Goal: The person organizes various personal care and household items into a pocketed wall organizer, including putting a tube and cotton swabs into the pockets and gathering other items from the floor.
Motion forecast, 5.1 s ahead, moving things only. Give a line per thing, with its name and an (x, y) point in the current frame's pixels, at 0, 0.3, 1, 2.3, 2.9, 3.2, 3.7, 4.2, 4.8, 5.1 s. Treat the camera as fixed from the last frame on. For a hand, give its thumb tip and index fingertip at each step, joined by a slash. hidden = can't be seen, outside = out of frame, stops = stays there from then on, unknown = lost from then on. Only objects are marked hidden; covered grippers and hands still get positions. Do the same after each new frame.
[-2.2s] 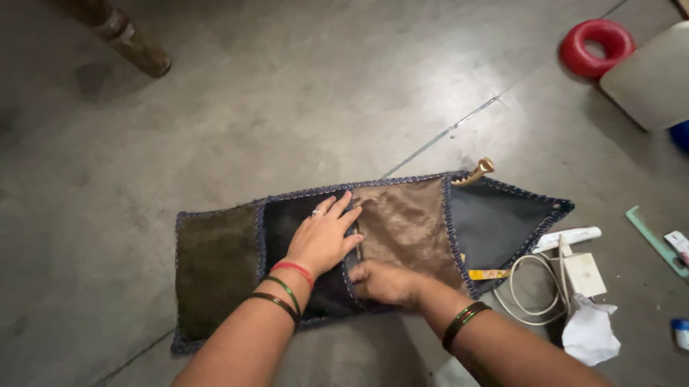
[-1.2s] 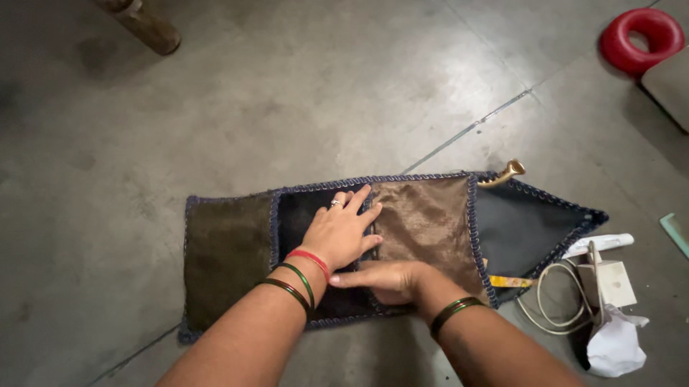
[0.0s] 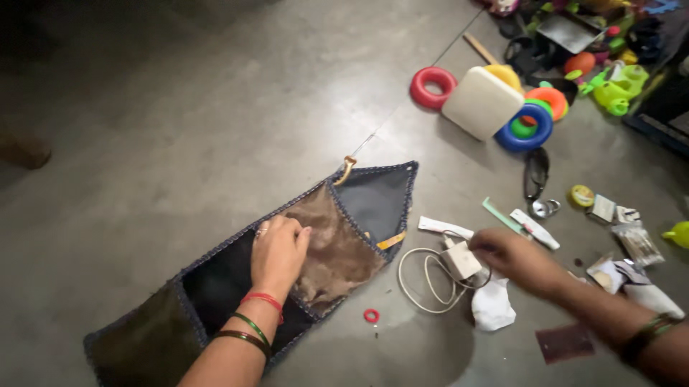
large white tube: hidden (618, 316) (575, 301) (617, 232) (603, 245) (618, 234) (684, 261) (646, 245) (683, 283) outside
round neon yellow toy: (679, 234) (679, 234) (679, 234) (679, 234) (679, 234) (679, 234) (679, 234) (679, 234) (679, 234) (671, 204)
crumpled printed wrapper: (631, 272) (631, 272) (631, 272) hidden (617, 264) outside stops
white plastic bottle: (652, 300) (652, 300) (652, 300) (601, 262) (588, 271) (586, 276) stops
small blue and white jar: (546, 284) (546, 284) (546, 284) (568, 257) (566, 271) (565, 278) (563, 290) stops
white paper packet with beige patch: (605, 275) (605, 275) (605, 275) (565, 243) (544, 244) (540, 245) (534, 259) stops
left hand: (309, 230)/(299, 235) (354, 252)/(353, 243) (580, 277)/(569, 267) (600, 258)/(590, 243) (603, 288)/(590, 247) (582, 271)/(573, 254) (526, 259)/(512, 250) (549, 246)/(540, 234) (623, 238)/(619, 225) (620, 232)/(615, 219)
right hand: (478, 257)/(470, 247) (609, 255)/(609, 253) (584, 314)/(582, 291) (615, 239)/(608, 234) (606, 252)/(593, 239) (618, 245)/(607, 238) (618, 262)/(610, 260) (609, 259)/(587, 253) outside/(688, 282) outside/(675, 214)

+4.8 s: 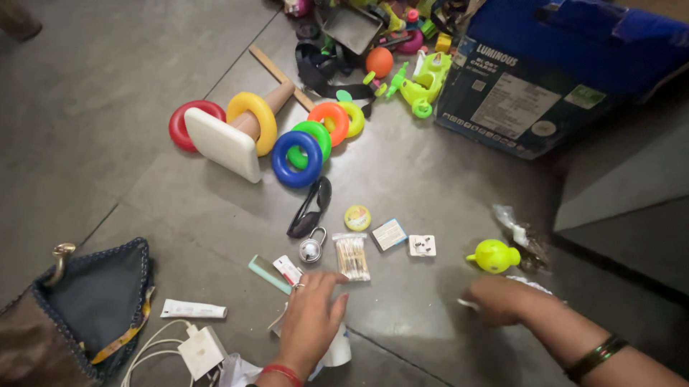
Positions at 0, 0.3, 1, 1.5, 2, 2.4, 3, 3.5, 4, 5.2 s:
fabric pocket wall organizer: (38, 344) (38, 344) (38, 344) (38, 344) (38, 344) (38, 344) (38, 344) outside outside outside
large white tube: (472, 305) (535, 258) (444, 183) (400, 237) (383, 274) (181, 300) outside outside hidden hidden
white charger with coiled cable: (201, 352) (201, 352) (201, 352) (201, 352) (201, 352) (201, 352) (201, 352) (201, 352) (201, 352) (201, 335)
round neon yellow toy: (493, 256) (464, 218) (413, 152) (401, 120) stops
pack of cotton swabs: (351, 258) (351, 258) (351, 258) (341, 260) (274, 285) stops
small matchbox: (389, 234) (389, 234) (389, 234) (362, 240) (261, 249) stops
white plug adapter: (422, 245) (422, 245) (422, 245) (384, 239) (290, 251) stops
left hand: (345, 298)/(343, 282) (340, 293)/(337, 276) (331, 301)/(327, 283) (317, 300)/(310, 284) (216, 315)/(208, 296) outside outside outside outside outside
right hand: (479, 313)/(471, 307) (468, 253)/(457, 230) (427, 188)/(436, 163) (389, 252)/(380, 226) (331, 219)/(338, 226) (128, 286)/(134, 280) outside outside outside (191, 350)/(216, 306)

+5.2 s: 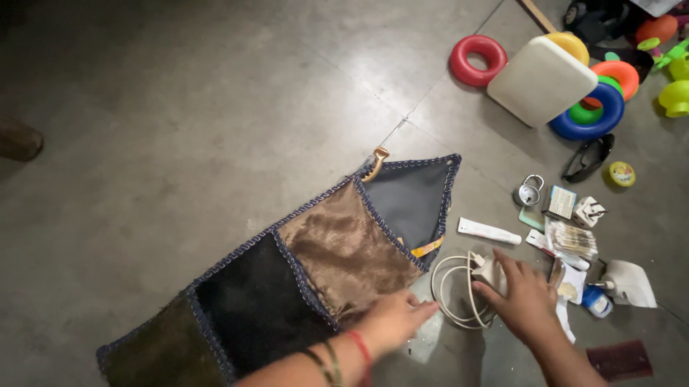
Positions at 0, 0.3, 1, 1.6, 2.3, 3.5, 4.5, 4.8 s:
fabric pocket wall organizer: (299, 279) (299, 279) (299, 279) (299, 279) (296, 295) (315, 285) stops
white charger with coiled cable: (490, 277) (478, 284) (468, 290) (373, 269) (347, 320) hidden hidden hidden
small white tube with blue stripe: (489, 231) (489, 231) (489, 231) (489, 231) (489, 231) (489, 231) (366, 286) (323, 309)
left hand: (437, 307)/(418, 306) (456, 291)/(431, 282) (441, 277)/(435, 261) (310, 326)/(311, 303) (292, 330)/(295, 323) (279, 295)/(283, 273) (313, 296)/(308, 293) (315, 311)/(317, 310)
right hand: (475, 289)/(498, 253) (466, 286)/(486, 266) (463, 274)/(452, 267) (356, 266)/(363, 250) (284, 285)/(274, 279) (471, 225)/(462, 199) (404, 269)/(385, 268) (351, 299)/(344, 299)

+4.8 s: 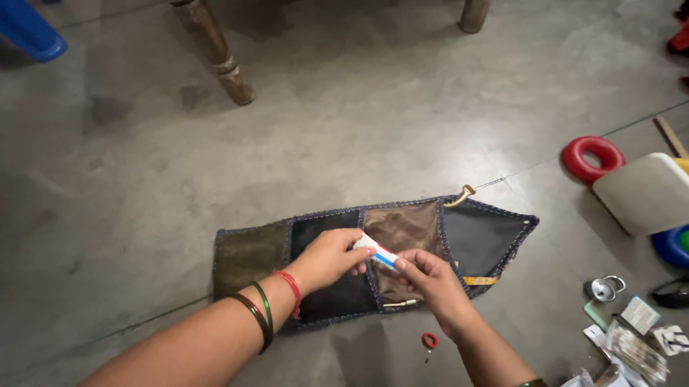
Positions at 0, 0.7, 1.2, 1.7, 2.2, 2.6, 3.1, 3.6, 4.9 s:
small white tube with blue stripe: (378, 254) (356, 264) (357, 265) (366, 260) (372, 263) (379, 262) (390, 269) (393, 278) (320, 257)
left hand: (372, 251)/(372, 256) (296, 270)/(309, 265) (344, 249)/(341, 260) (354, 261)/(354, 269) (357, 275)/(365, 265) (363, 269)/(372, 265) (376, 240)/(386, 266) (386, 272)/(389, 284) (282, 278)/(290, 272)
right hand: (398, 263)/(392, 264) (382, 259)/(375, 264) (382, 259)/(378, 262) (399, 251)/(391, 259) (403, 264)/(396, 253) (410, 263)/(402, 252) (424, 251)/(424, 271) (423, 247)/(422, 270) (345, 262)/(347, 256)

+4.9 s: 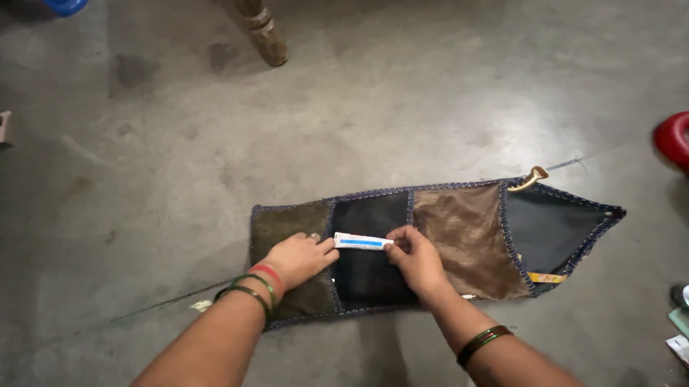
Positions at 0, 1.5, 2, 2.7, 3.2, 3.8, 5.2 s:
small white tube with blue stripe: (362, 243) hidden (415, 223) (449, 246) (447, 229) (405, 267) hidden
left hand: (317, 261)/(326, 254) (294, 258)/(307, 246) (361, 264)/(366, 260) (399, 261)/(402, 259) (373, 273)/(382, 268) (386, 267)/(394, 263) (386, 262)/(395, 250)
right hand: (387, 246)/(389, 240) (321, 254)/(314, 239) (431, 251)/(437, 238) (467, 272)/(471, 260) (461, 249)/(469, 241) (422, 273)/(418, 262) (510, 269)/(524, 244)

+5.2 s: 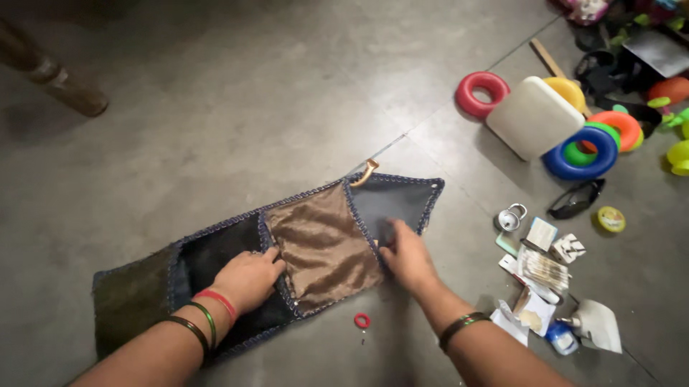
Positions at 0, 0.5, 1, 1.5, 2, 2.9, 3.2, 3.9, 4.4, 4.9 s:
fabric pocket wall organizer: (278, 263) (269, 279) (269, 279) (269, 279) (269, 279) (269, 271) (265, 270) (268, 271) (263, 265) (263, 265)
small white tube with blue stripe: (516, 269) (516, 269) (512, 277) (432, 292) (386, 277) (291, 263) (272, 277) hidden hidden hidden
left hand: (269, 285)/(276, 270) (312, 281)/(326, 267) (367, 291)/(364, 279) (424, 296)/(423, 286) (358, 273)/(353, 262) (235, 302)/(242, 294) (249, 293)/(253, 287) (257, 288)/(265, 278) (376, 278)/(387, 270) (441, 307)/(443, 297)
right hand: (383, 248)/(388, 221) (521, 282)/(526, 283) (517, 285)/(519, 271) (456, 278)/(455, 253) (400, 259)/(402, 258) (314, 261)/(317, 253) (285, 273)/(288, 267) (290, 283)/(282, 265) (533, 258)/(526, 248) (561, 356)/(548, 330)

